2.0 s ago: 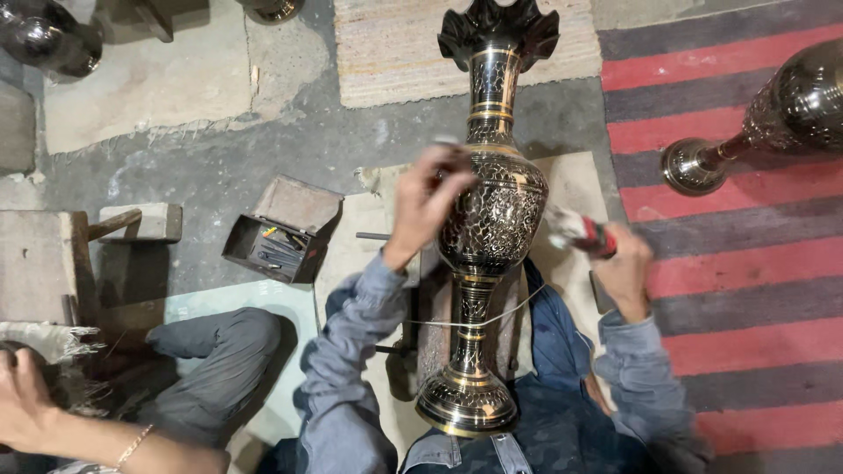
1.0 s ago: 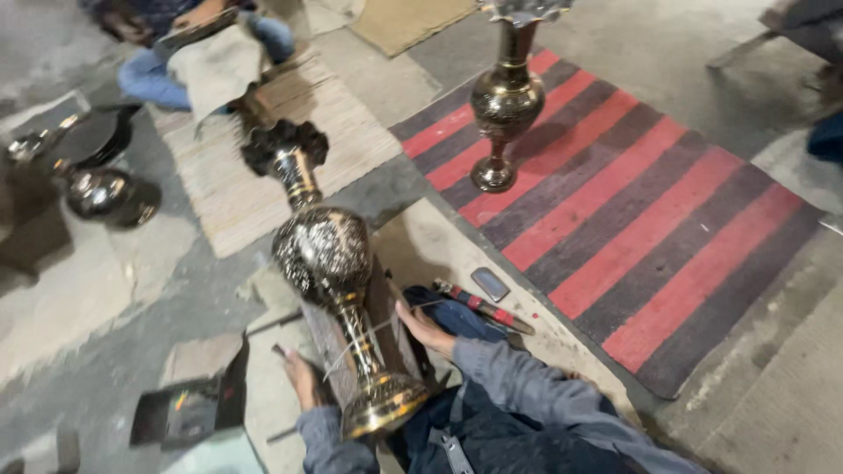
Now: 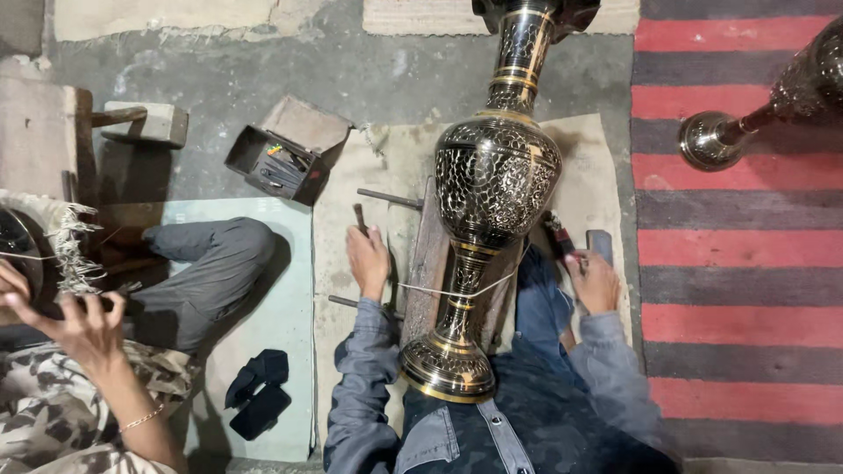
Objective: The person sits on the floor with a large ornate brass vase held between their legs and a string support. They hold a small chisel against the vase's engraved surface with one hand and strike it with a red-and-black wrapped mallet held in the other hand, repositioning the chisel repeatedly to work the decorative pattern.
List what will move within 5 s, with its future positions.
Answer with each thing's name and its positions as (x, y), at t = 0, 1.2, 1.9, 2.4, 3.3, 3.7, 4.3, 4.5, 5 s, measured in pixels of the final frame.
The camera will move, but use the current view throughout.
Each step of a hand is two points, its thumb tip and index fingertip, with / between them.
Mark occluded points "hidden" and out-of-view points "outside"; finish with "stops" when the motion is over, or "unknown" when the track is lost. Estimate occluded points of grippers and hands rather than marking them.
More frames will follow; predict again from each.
small metal chisel: (362, 222) (509, 177) (493, 164) (492, 165) (513, 164) (514, 164) (455, 182) (460, 187) (453, 178)
red-and-black wrapped mallet: (564, 245) (728, 155) (722, 119) (617, 132) (710, 120) (661, 134) (635, 83) (553, 136) (565, 97)
left hand: (374, 219)/(363, 226) (506, 199)/(510, 159) (501, 190)/(498, 149) (503, 187)/(502, 150) (507, 188)/(508, 152) (505, 189)/(506, 152) (476, 195)/(464, 173) (479, 198)/(467, 178) (474, 191)/(462, 176)
right hand: (561, 256)/(571, 249) (628, 150)/(657, 133) (609, 149)/(635, 125) (624, 128)/(642, 100) (614, 136)/(629, 117) (636, 143)/(651, 126) (585, 120)/(590, 89) (606, 116)/(597, 88) (567, 117)/(569, 83)

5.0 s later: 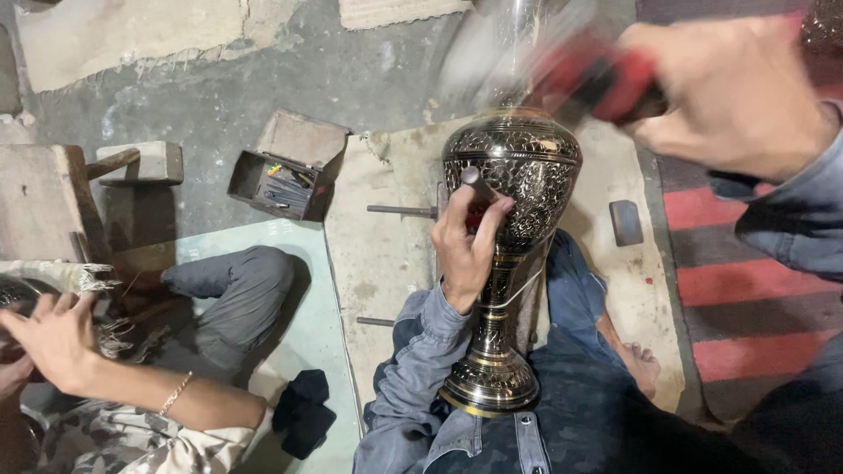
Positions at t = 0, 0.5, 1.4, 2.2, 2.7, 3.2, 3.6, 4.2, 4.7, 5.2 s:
small metal chisel: (477, 192) (474, 200) (483, 202) (481, 217) (462, 125) (586, 129) (592, 133) stops
red-and-black wrapped mallet: (580, 76) (539, 121) (570, 128) (612, 177) (620, 227) (761, 104) (790, 131) (715, 119) (792, 114) (776, 105)
left hand: (501, 202)/(486, 189) (503, 201)/(489, 192) (499, 202)/(494, 185) (500, 222)/(502, 213) (491, 155)/(480, 120) (556, 167)/(585, 115) stops
right hand: (603, 120)/(603, 84) (607, 101)/(601, 80) (645, 126)/(652, 100) (659, 162)/(682, 138) (585, 225)/(596, 215) (714, 123)/(753, 102) (707, 123)/(736, 112) (699, 132)/(715, 119) (699, 126)/(738, 116) (704, 122)/(732, 111)

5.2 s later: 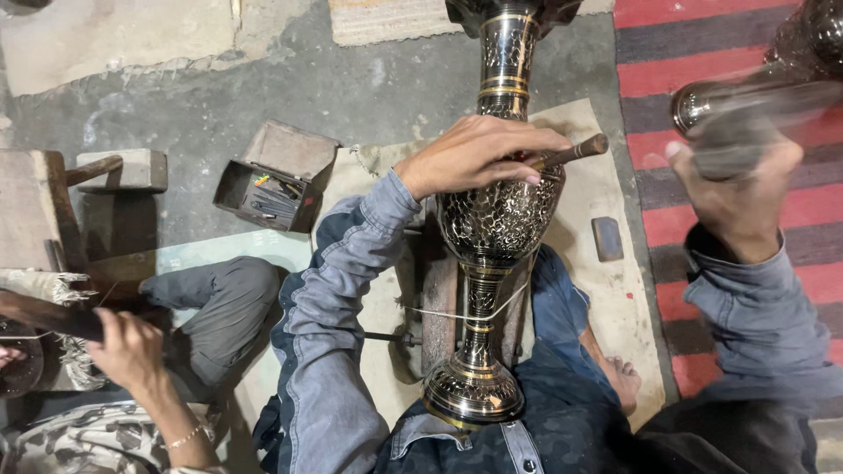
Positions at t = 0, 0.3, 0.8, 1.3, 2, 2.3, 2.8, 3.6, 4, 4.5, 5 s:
small metal chisel: (573, 153) (574, 151) (586, 150) (470, 83) (560, 150) (563, 158) (569, 157) (558, 157) (565, 154) (581, 162) (477, 112)
red-and-black wrapped mallet: (738, 134) (686, 141) (745, 125) (608, 228) (770, 158) (673, 142) (761, 138) (677, 135) (686, 131) (668, 145) (597, 238)
left hand: (536, 183)/(564, 142) (537, 180)/(564, 140) (547, 179)/(576, 136) (489, 128)/(485, 82) (538, 188)/(563, 137) (537, 189)/(564, 139) (536, 186)/(560, 143) (536, 184)/(565, 141) (533, 186)/(561, 144) (543, 184)/(573, 147) (494, 152)/(484, 99)
right hand: (675, 147)/(699, 138) (686, 141)/(703, 133) (652, 140)/(674, 129) (574, 224)/(588, 220) (695, 135)/(734, 115) (673, 149)/(694, 130) (662, 150)/(687, 140) (688, 130)/(711, 127) (673, 136)/(687, 120) (635, 142)/(655, 130) (562, 227)/(573, 212)

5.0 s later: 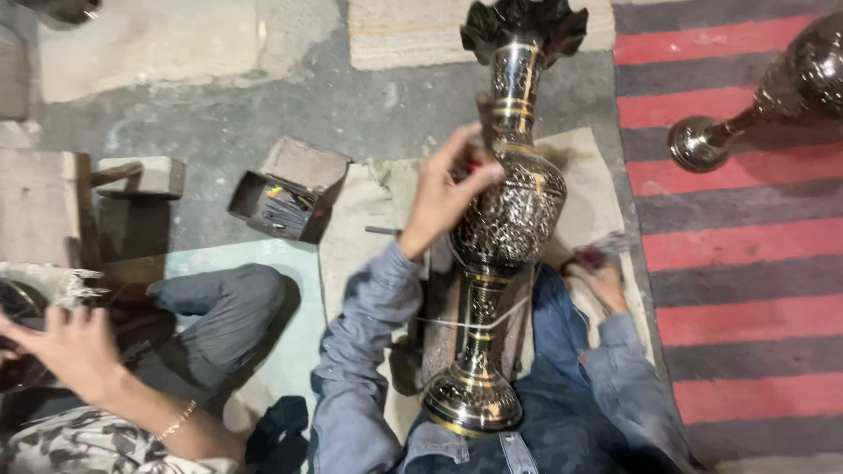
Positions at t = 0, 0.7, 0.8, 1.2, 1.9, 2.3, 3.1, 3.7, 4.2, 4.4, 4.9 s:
small metal chisel: (485, 132) (521, 142) (520, 140) (513, 131) (517, 133) (518, 132) (500, 139) (508, 144) (496, 122) (530, 124) (549, 135)
red-and-black wrapped mallet: (595, 258) (619, 95) (626, 78) (720, 39) (641, 56) (682, 40) (633, 76) (629, 82) (596, 252) (682, 184) (672, 101)
left hand: (499, 168)/(492, 120) (519, 175)/(517, 128) (518, 173)/(511, 130) (515, 167)/(508, 126) (518, 168)/(510, 124) (517, 168)/(510, 124) (511, 161)/(495, 124) (513, 166)/(499, 129) (505, 160)/(493, 119) (530, 164)/(529, 110) (533, 172)/(547, 124)
right hand: (562, 246)/(572, 232) (638, 100)/(657, 83) (642, 97)/(659, 85) (616, 92)/(637, 85) (627, 100)/(638, 73) (606, 102)/(624, 72) (623, 93)/(637, 72) (667, 108)/(676, 87) (566, 255)/(583, 250) (642, 199)/(648, 188) (673, 118)/(699, 99)

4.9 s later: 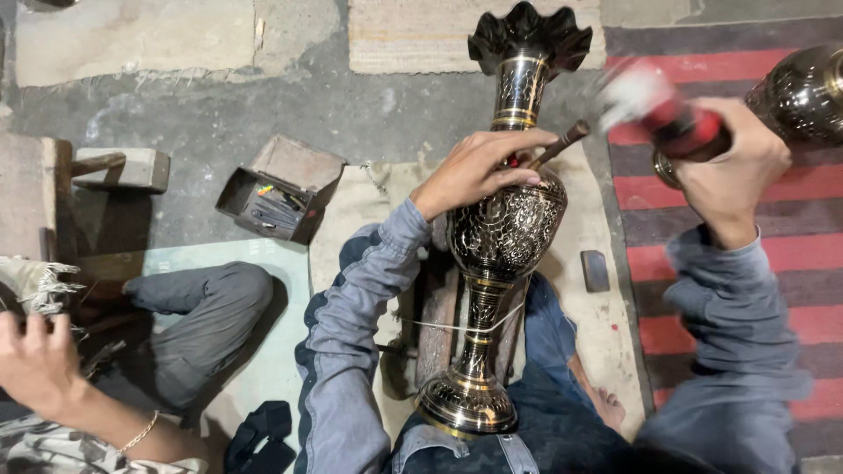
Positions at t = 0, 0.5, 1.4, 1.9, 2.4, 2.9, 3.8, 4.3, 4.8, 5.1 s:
small metal chisel: (556, 146) (550, 142) (542, 141) (533, 146) (532, 140) (525, 140) (516, 142) (510, 144) (502, 139) (499, 138)
red-and-black wrapped mallet: (669, 121) (700, 83) (688, 101) (627, 114) (663, 79) (631, 98) (603, 103) (597, 104) (613, 89) (624, 75)
left hand: (538, 181)/(554, 135) (536, 177)/(550, 128) (526, 178)/(538, 132) (522, 179)/(531, 134) (518, 178)/(531, 134) (513, 177)/(521, 133) (505, 176)/(511, 135) (500, 175)/(507, 139) (494, 176)/(496, 136) (492, 177)/(496, 138)
right hand: (669, 137)/(694, 121) (637, 140)/(655, 133) (645, 127)/(658, 108) (653, 127)/(660, 116) (616, 121)/(640, 115) (619, 113)/(637, 103) (622, 111)/(636, 99) (629, 112)/(633, 93) (607, 110)/(614, 94) (605, 121)/(621, 101)

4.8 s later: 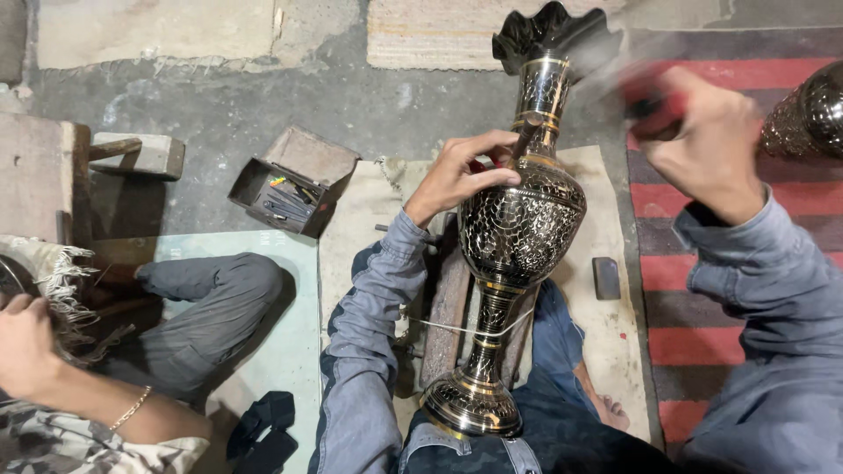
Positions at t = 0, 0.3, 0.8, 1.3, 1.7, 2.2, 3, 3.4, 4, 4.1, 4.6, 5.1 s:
ornate black and brass vase: (522, 226) (522, 226) (522, 226) (521, 233) (523, 244) (523, 244) (520, 235) (526, 228) stops
small metal chisel: (522, 141) (519, 140) (475, 138) (497, 373) (536, 393) (534, 387) (503, 356) (480, 219) (575, 189) (584, 183) (582, 191) (583, 192)
red-and-black wrapped mallet: (643, 95) (657, 81) (628, 160) (579, 319) hidden hidden hidden (648, 243) (650, 199) (675, 179) (748, 154) (700, 162)
thin white string: (489, 334) (489, 334) (489, 334) (489, 334) (492, 342) (512, 343) (492, 332) stops
left hand: (512, 179)/(516, 138) (509, 180)/(515, 140) (490, 158)/(486, 134) (505, 379)/(506, 370) (522, 402)/(515, 389) (520, 400)/(513, 386) (493, 373)/(490, 363) (489, 237)/(480, 216) (562, 217)/(574, 175) (566, 216)/(580, 172) (563, 220)/(577, 179) (563, 218)/(578, 181)
right hand: (634, 116)/(642, 100) (632, 127)/(651, 107) (670, 193)/(673, 175) (590, 303)/(596, 297) (562, 277)/(561, 256) (588, 232)/(598, 223) (542, 316)/(542, 299) (627, 268)/(630, 245) (669, 206)/(683, 174) (694, 183)/(705, 159) (673, 173)/(693, 152) (685, 169)/(695, 155)

